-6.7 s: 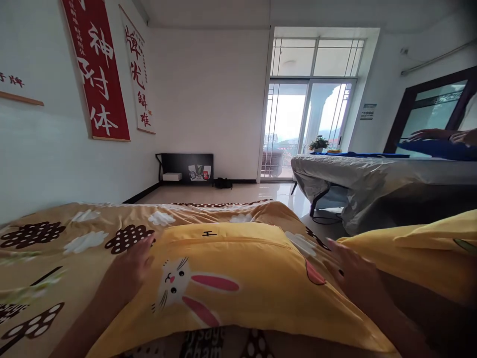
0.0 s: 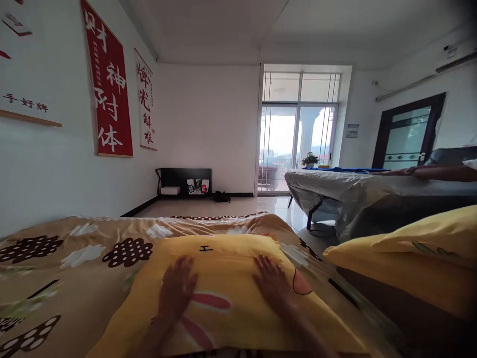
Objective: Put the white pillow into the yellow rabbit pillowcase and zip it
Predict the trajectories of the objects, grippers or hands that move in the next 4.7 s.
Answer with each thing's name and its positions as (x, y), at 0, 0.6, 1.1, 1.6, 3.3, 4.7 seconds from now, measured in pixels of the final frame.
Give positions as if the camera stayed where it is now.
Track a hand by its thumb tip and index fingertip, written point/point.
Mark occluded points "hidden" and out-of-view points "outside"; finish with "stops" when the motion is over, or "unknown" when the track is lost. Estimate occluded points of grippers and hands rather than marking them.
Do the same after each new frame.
pillow in yellow rabbit pillowcase: (225, 288) (225, 288) (217, 242) (222, 272) (222, 284) (218, 279)
right hand: (254, 279)/(253, 262) (323, 352)/(314, 310) (320, 229)/(316, 229) (297, 194)/(302, 190) unknown

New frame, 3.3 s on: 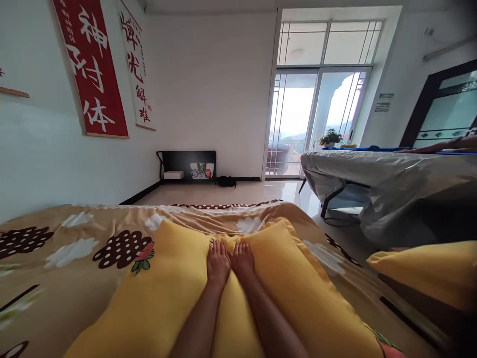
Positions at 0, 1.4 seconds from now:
left hand: (224, 241)/(223, 234) (158, 250)/(159, 249)

